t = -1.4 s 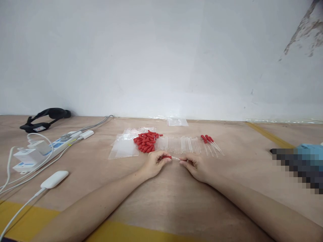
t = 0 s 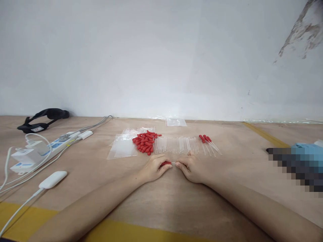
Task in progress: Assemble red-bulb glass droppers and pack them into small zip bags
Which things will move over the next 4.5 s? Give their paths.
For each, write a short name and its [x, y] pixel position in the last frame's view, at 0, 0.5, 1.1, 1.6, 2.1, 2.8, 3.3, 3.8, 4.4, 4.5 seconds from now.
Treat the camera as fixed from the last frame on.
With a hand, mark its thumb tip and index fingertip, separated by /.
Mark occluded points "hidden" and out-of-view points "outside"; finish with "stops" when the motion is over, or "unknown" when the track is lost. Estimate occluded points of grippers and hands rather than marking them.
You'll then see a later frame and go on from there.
red rubber bulb: [167, 163] [168, 165] [203, 129] [209, 137] [209, 138] [208, 139] [213, 141] stops
clear glass dropper tube: [177, 163] [177, 165] [211, 134] [213, 143] [213, 145] [212, 145] [232, 154] [226, 152] [218, 150] [218, 150]
left hand: [172, 165]/[171, 165] [172, 166]/[172, 165] [169, 162]/[169, 148] [168, 162]/[170, 150] [168, 162]/[170, 152] stops
right hand: [177, 163]/[180, 170] [176, 164]/[178, 173] [209, 135]/[208, 138] [209, 142]/[211, 145] [212, 144]/[212, 145] [205, 142]/[209, 145] [202, 145]/[205, 151] unknown

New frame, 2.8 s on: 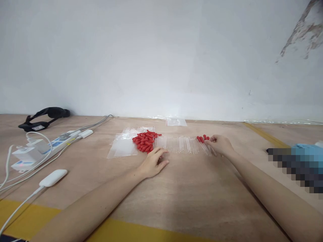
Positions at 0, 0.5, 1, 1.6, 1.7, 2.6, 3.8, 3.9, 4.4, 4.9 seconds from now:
clear glass dropper tube: [212, 145] [232, 154] [226, 152] [218, 150] stops
red rubber bulb: hidden hidden hidden hidden hidden [153, 134] [168, 154] [169, 154] [170, 156] [169, 160]
clear glass dropper tube: hidden hidden hidden hidden hidden [187, 145] [180, 154] [181, 153] [180, 157] [180, 160]
left hand: [167, 162]/[170, 154] [167, 162]/[170, 154] [167, 162]/[170, 154] [167, 162]/[170, 154] [167, 161]/[169, 154] [154, 132]/[154, 132] [171, 157]/[164, 155] [171, 156]/[164, 154] [173, 159]/[173, 156] [173, 161]/[174, 162]
right hand: [205, 142]/[209, 145] [202, 145]/[205, 151] unknown

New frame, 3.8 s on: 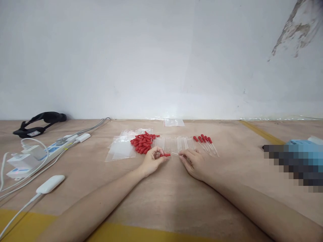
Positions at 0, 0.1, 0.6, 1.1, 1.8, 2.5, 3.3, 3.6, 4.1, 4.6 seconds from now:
red rubber bulb: [166, 155] [167, 154] [168, 156] [167, 161] [167, 160] [167, 161] [207, 137] [208, 138] hidden hidden
clear glass dropper tube: [178, 155] [178, 154] [178, 157] [178, 160] [178, 160] [177, 161] [212, 144] [212, 144] hidden hidden
left hand: [169, 157]/[163, 156] [169, 157]/[162, 155] [171, 160]/[172, 157] [171, 162]/[173, 162] [173, 163]/[173, 150] [173, 163]/[175, 151] [167, 160]/[165, 161] [166, 160]/[165, 160] [165, 157]/[164, 155] [146, 136]/[148, 134]
right hand: [183, 157]/[179, 156] [183, 156]/[180, 155] [182, 160]/[178, 158] [181, 161]/[178, 162] [181, 160]/[181, 164] [176, 160]/[177, 167] [213, 141]/[214, 143] [208, 141]/[210, 143] [195, 142]/[196, 144] [194, 141]/[195, 145]

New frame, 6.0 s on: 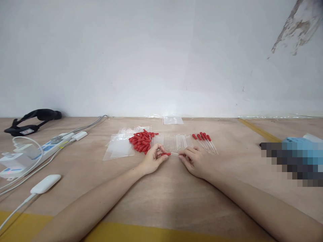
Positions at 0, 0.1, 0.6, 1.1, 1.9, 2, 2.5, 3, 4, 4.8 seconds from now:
red rubber bulb: [166, 154] [166, 155] [167, 156] [168, 157] [167, 159] [166, 159] [169, 159] [170, 159] [198, 132] hidden
clear glass dropper tube: [178, 154] [178, 155] [177, 157] [177, 157] [177, 159] [177, 158] [176, 159] [178, 159] [204, 138] hidden
left hand: [169, 156]/[163, 153] [169, 156]/[164, 152] [169, 156]/[173, 154] [170, 157]/[174, 156] [171, 161]/[174, 154] [171, 161]/[174, 152] [172, 163]/[176, 154] [172, 161]/[173, 157] [167, 158]/[168, 154] [166, 157]/[167, 156]
right hand: [182, 156]/[180, 156] [182, 156]/[180, 156] [181, 160]/[179, 160] [181, 159]/[179, 159] [181, 158]/[179, 160] [180, 158]/[179, 160] [177, 160]/[175, 161] [180, 160]/[178, 159] [202, 136]/[202, 139] [193, 142]/[194, 143]

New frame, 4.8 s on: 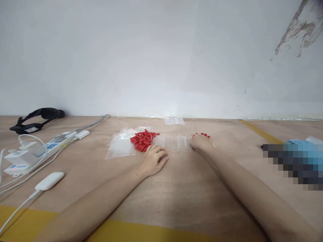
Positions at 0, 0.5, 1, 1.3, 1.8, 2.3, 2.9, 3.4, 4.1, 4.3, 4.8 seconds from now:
red rubber bulb: hidden [152, 137] [161, 146] [167, 152] [166, 153] [168, 158] [167, 161] [178, 146] [204, 137] hidden hidden
clear glass dropper tube: [191, 143] [190, 142] [185, 147] [180, 152] [177, 155] [178, 158] [177, 160] [189, 148] [209, 145] hidden hidden
left hand: [167, 157]/[168, 156] [153, 140]/[157, 141] unknown
right hand: [194, 143]/[195, 143] [191, 147]/[189, 143] [189, 150]/[185, 150] [186, 154]/[185, 155] [183, 157]/[183, 160] [183, 158]/[182, 161] [179, 160]/[180, 165] [190, 148]/[191, 154] [203, 139]/[207, 139] [199, 140]/[200, 144] [194, 140]/[195, 143]

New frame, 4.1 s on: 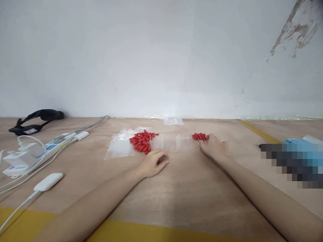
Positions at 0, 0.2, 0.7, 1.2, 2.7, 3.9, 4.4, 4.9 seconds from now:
red rubber bulb: hidden hidden hidden [150, 135] [166, 154] [166, 161] [182, 139] [202, 135]
clear glass dropper tube: hidden hidden [191, 144] [180, 153] [175, 155] [175, 161] [192, 144] [208, 142]
left hand: [167, 162]/[168, 160] [168, 161]/[169, 160] [166, 157]/[165, 157] [152, 131]/[151, 133] [168, 155]/[170, 155] [171, 163]/[174, 156] [165, 157]/[165, 155] [166, 161]/[164, 159]
right hand: [202, 139]/[206, 139] [197, 140]/[199, 144] [192, 140]/[194, 143] [182, 156]/[183, 155] [177, 159]/[176, 159] [174, 160]/[174, 165] [191, 143]/[187, 145] [205, 140]/[206, 141]

